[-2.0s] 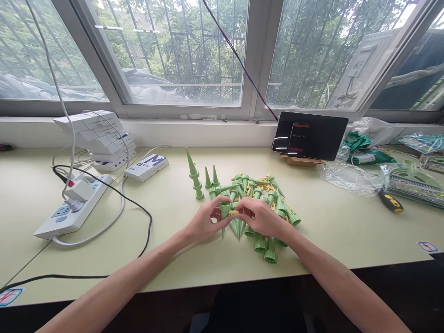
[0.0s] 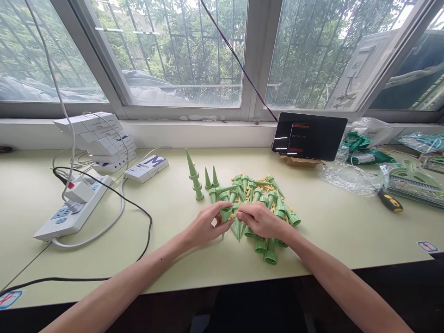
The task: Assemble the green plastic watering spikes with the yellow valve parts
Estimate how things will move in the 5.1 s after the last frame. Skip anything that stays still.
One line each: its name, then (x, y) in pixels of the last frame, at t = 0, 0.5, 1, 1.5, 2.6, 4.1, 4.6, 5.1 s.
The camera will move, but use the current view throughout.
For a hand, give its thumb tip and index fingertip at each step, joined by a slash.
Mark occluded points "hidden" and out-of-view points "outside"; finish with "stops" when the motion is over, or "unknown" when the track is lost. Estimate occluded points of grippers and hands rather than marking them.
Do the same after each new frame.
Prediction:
green plastic watering spike: (225, 217) (226, 214) (228, 217) (226, 214) (200, 198) (195, 200) stops
small yellow valve: (234, 216) (236, 209) (236, 209) (236, 210) hidden (201, 198) hidden hidden
left hand: (230, 220)/(234, 208) (227, 214)/(233, 200) (221, 211)/(235, 201) (220, 211)/(231, 203) (204, 207)/(198, 207) (200, 209)/(189, 211) stops

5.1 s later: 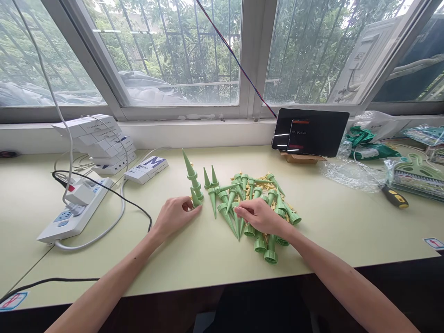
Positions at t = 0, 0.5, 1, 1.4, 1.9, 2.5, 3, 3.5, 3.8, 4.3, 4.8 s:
left hand: (199, 206)/(188, 214) (202, 205)/(192, 214) (206, 208)/(192, 218) (233, 229)/(217, 242) (250, 207)/(234, 217) (231, 204)/(218, 215) (233, 208)/(222, 218) (233, 208)/(221, 218) (233, 208)/(221, 218) (231, 204)/(231, 210) (239, 208)/(241, 202)
right hand: (236, 208)/(250, 220) (236, 208)/(249, 220) (237, 207)/(251, 218) (238, 202)/(248, 215) (246, 193)/(256, 205) (246, 195)/(247, 199) (245, 202)/(243, 199) (244, 203)/(242, 200) (244, 203)/(243, 201) (243, 202)/(242, 201) (239, 206)/(238, 202)

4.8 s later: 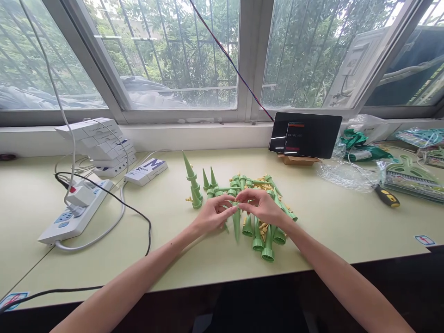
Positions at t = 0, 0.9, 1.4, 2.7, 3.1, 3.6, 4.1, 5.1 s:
green plastic watering spike: (237, 220) (228, 212) (228, 212) (229, 212) (228, 212) (229, 213) (231, 219) (234, 217)
left hand: (237, 208)/(239, 202) (234, 201)/(232, 198) (232, 199)/(230, 197) (232, 200)/(230, 198) (232, 200)/(230, 198) (232, 200)/(230, 198) (237, 209)/(235, 208) (238, 209)/(236, 207)
right hand: (238, 205)/(236, 202) (243, 196)/(243, 198) (239, 210)/(239, 202) (241, 212)/(237, 204) (240, 211)/(237, 203) (242, 209)/(239, 201) (243, 209)/(240, 203) (240, 198)/(243, 196)

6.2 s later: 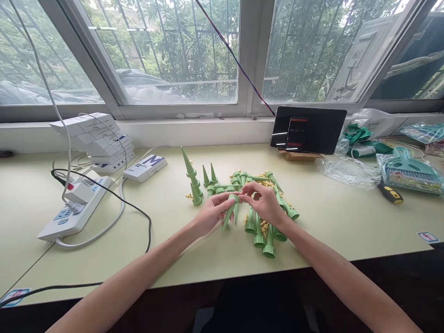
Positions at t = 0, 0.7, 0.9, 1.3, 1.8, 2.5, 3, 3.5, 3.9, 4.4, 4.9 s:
left hand: (236, 200)/(241, 195) (234, 198)/(236, 194) (232, 197)/(235, 192) (229, 191)/(228, 192) (232, 195)/(231, 199) (232, 194)/(229, 197) (233, 196)/(230, 199) stops
right hand: (239, 195)/(242, 194) (239, 195)/(241, 194) (240, 195)/(240, 193) (242, 192)/(242, 197) (239, 197)/(239, 200) (237, 200)/(237, 200) (238, 198)/(238, 199) (239, 197)/(243, 205) stops

